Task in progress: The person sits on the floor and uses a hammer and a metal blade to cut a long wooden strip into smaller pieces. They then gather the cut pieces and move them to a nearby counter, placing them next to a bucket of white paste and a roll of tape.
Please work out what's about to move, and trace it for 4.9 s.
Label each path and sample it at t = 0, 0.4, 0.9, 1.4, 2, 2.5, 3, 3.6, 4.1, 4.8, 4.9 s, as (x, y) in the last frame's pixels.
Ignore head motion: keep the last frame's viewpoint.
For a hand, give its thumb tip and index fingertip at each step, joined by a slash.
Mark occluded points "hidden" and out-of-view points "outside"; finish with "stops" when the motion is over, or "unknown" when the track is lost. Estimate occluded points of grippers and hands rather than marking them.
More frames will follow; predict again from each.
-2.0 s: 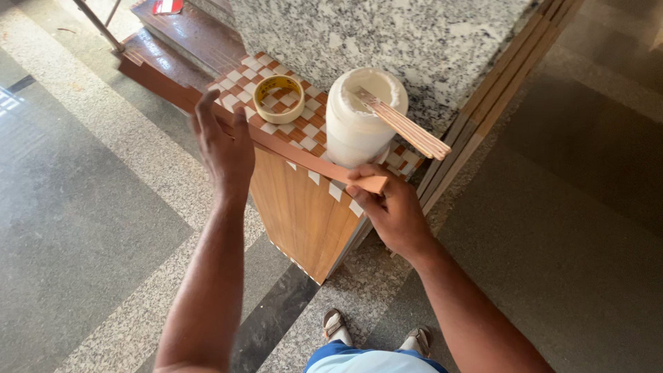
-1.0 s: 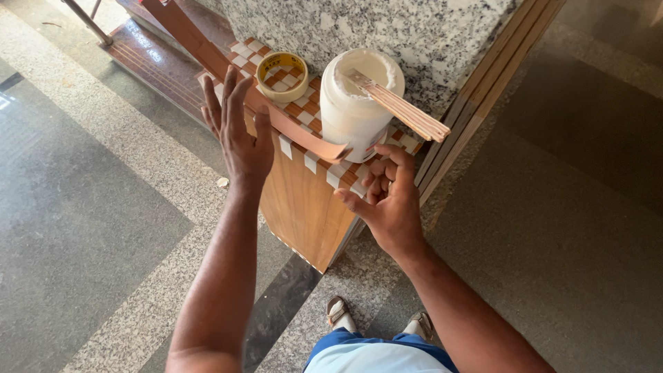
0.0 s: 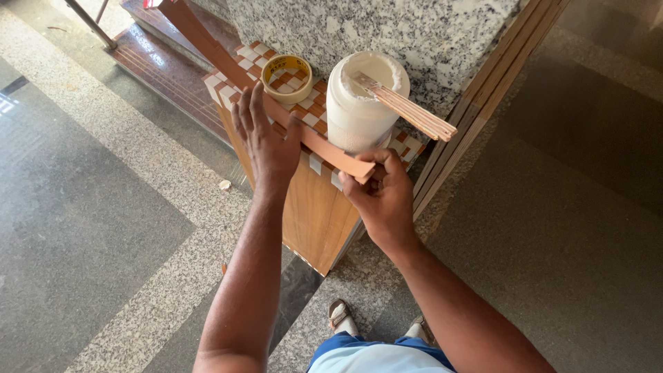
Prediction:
bunch of thin brown strips: (267, 106) (264, 103) (276, 94) (317, 241) (347, 225) (380, 263) (446, 213) (377, 246) (386, 207) (364, 43) (361, 46)
single thin brown strip: hidden hidden (325, 263) hidden hidden (291, 298) stops
left hand: (296, 118)/(258, 87) (296, 117)/(254, 87) (153, 45)/(169, 18) (227, 271)/(246, 260) (300, 234)/(301, 219) (387, 307)/(397, 289) (240, 288)/(247, 285) (373, 240)/(383, 205) (314, 220)/(321, 221) (299, 37)/(294, 33) (300, 41)/(293, 38)
right hand: (344, 171)/(355, 156) (332, 169)/(331, 171) (381, 218)/(380, 207) (387, 214)/(378, 222) (423, 225)/(409, 222) (424, 211)/(413, 208) (540, 184)/(520, 188) (430, 225)/(406, 201) (477, 213)/(466, 210) (429, 124)/(428, 103) (426, 131)/(427, 108)

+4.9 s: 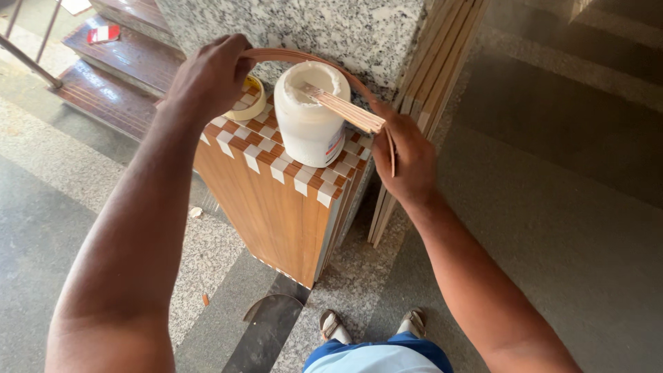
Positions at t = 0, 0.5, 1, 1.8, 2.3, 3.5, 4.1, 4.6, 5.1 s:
bunch of thin brown strips: (306, 57) (271, 93) (378, 128) stops
single thin brown strip: (277, 294) (277, 294) (268, 295) (265, 295) (287, 358) (584, 55) outside outside (516, 15)
stack of wood-grain boards: (435, 83) (435, 83) (435, 83) (435, 83) (435, 83) (435, 83) (442, 90) (468, 87) (447, 125)
left hand: (250, 58)/(244, 57) (251, 102)/(245, 72) (187, 152)/(165, 136) (349, 366)/(337, 358) (334, 367)/outside (408, 168)/(380, 162) (382, 157)/(352, 159) (413, 158)/(379, 161) (407, 186)/(367, 198)
right hand: (382, 129)/(378, 108) (353, 191)/(368, 125) (388, 213)/(405, 180) (299, 304)/(301, 288) (339, 349)/(330, 344) (487, 123)/(470, 122) (424, 47)/(412, 40) (478, 47)/(441, 53) (473, 58)/(437, 65)

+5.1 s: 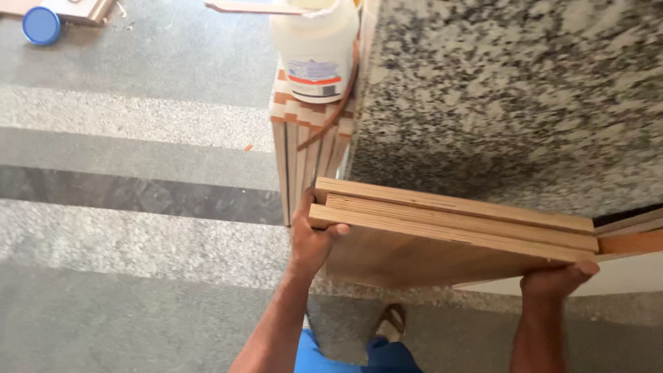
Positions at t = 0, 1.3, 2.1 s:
single thin brown strip: (634, 242) (614, 176) (410, 138)
stack of wood-grain boards: (440, 240) (379, 212) (369, 213)
left hand: (355, 229)/(331, 200) (293, 179)/(269, 145) (292, 35)/(288, 5)
right hand: (592, 267)/(560, 232) (532, 220)/(539, 213) (428, 196)/(431, 182)

